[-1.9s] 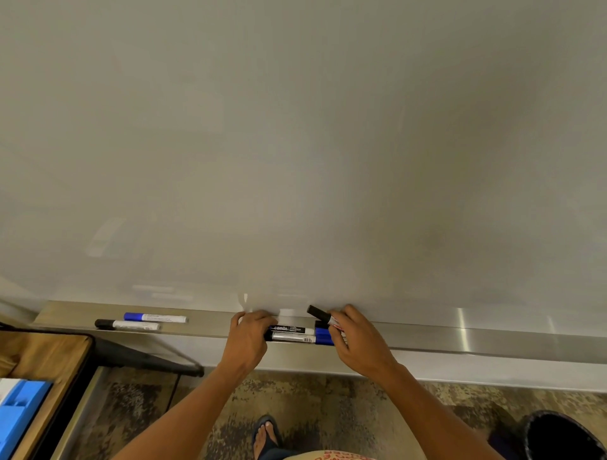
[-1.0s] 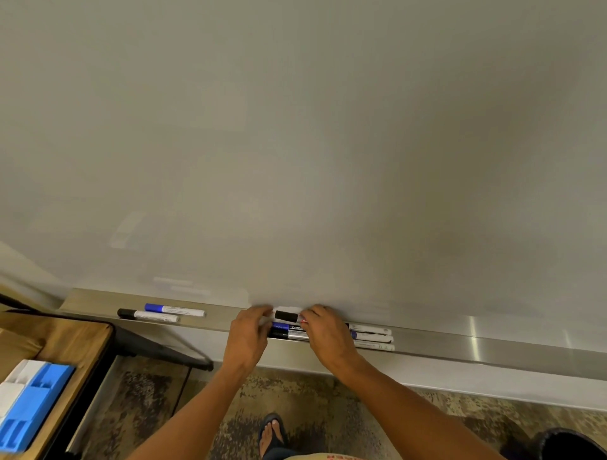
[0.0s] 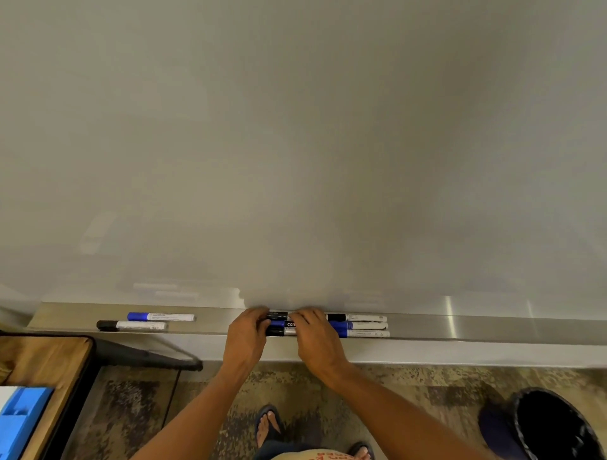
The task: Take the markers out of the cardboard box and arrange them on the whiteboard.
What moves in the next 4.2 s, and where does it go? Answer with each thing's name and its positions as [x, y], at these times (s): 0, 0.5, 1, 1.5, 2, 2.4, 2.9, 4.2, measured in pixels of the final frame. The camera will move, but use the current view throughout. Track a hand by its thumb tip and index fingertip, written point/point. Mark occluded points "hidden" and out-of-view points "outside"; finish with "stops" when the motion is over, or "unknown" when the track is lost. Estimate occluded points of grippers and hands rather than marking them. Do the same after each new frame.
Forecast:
blue-capped white marker: [161, 317] [161, 317] [161, 317] [161, 317] [161, 317] [161, 317] [166, 315] [299, 337]
black-capped white marker: [132, 325] [132, 325] [132, 325] [132, 325] [132, 325] [132, 325] [144, 324] [226, 326]
left hand: [265, 319]/[268, 311] [261, 316]/[267, 314] [266, 312]/[269, 311] [232, 363]/[228, 354] [163, 369]/[162, 360] [128, 341]/[125, 326] [142, 337]/[137, 325] [211, 337]/[236, 317]
right hand: [298, 338]/[291, 318] [281, 331]/[277, 317] [293, 334]/[285, 319] [269, 367]/[256, 353] [213, 367]/[198, 354] [170, 339]/[159, 320] [174, 331]/[163, 308] [287, 339]/[296, 325]

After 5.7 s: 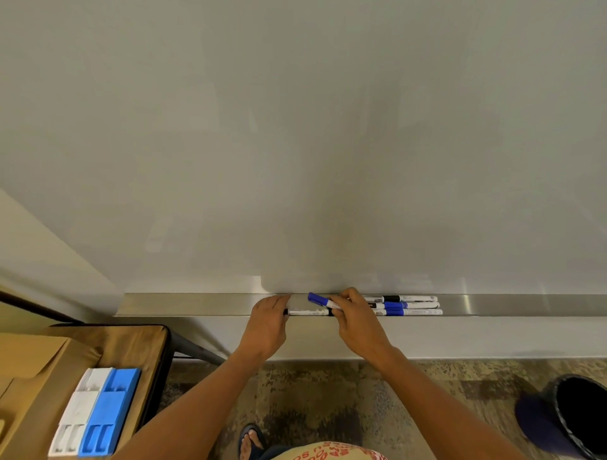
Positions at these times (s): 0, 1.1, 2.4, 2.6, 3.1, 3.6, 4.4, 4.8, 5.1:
blue-capped white marker: [332, 304] [296, 303] [299, 305] stops
left hand: [286, 318]/[288, 297] [242, 325]/[245, 308] [271, 320]/[270, 297] [271, 319]/[268, 296] [253, 344]/[241, 324] [157, 400]/[135, 395] outside [98, 445]/[96, 445] [104, 443]/[99, 443]
right hand: [333, 309]/[328, 295] [291, 313]/[289, 302] [293, 323]/[296, 295] [291, 319]/[292, 292] [276, 328]/[266, 292] [192, 363]/[180, 333] [119, 388]/[125, 363] [117, 399]/[124, 380] [124, 395]/[136, 376]

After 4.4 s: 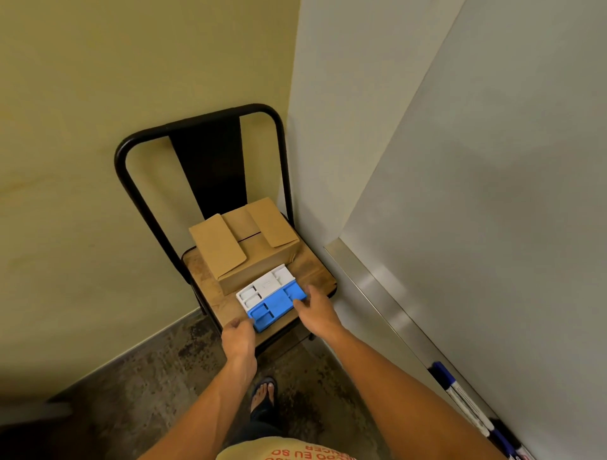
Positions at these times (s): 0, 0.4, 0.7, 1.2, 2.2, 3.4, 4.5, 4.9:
blue whiteboard eraser: [277, 305] [276, 305] [277, 307] [309, 305] [404, 314] [414, 333] stops
left hand: [250, 322]/[242, 321] [261, 322]/[255, 317] [264, 325]/[257, 318] [294, 323]/[287, 306] [381, 305]/[386, 289] [393, 326]/[392, 312] [374, 357]/[361, 327] [334, 352]/[318, 327]
right hand: [294, 300]/[304, 285] [285, 303]/[293, 294] [289, 305]/[299, 298] [325, 310]/[332, 302] [411, 332]/[423, 336] [411, 347]/[431, 342] [406, 370]/[416, 351] [367, 358]/[374, 335]

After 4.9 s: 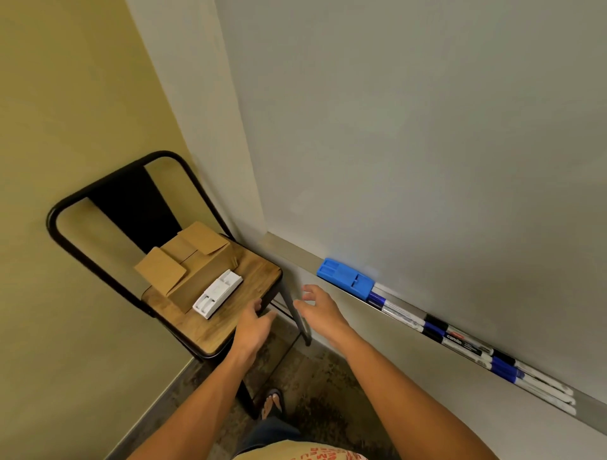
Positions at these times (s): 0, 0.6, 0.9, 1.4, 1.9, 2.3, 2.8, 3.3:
white whiteboard eraser: [217, 293] [217, 293] [217, 293] [216, 292] [223, 288] [252, 254] [288, 242] [297, 250]
left hand: [272, 310]/[259, 298] [209, 299]/[201, 293] [200, 305]/[184, 307] [204, 311]/[198, 307] [214, 298]/[205, 295] [241, 267]/[228, 257] [274, 243]/[274, 237] [282, 249]/[284, 243]
right hand: [295, 301]/[301, 285] [243, 282]/[248, 270] [230, 279]/[239, 270] [228, 281]/[236, 275] [231, 281]/[239, 271] [261, 250]/[272, 243] [282, 249]/[304, 246] [280, 263]/[307, 258]

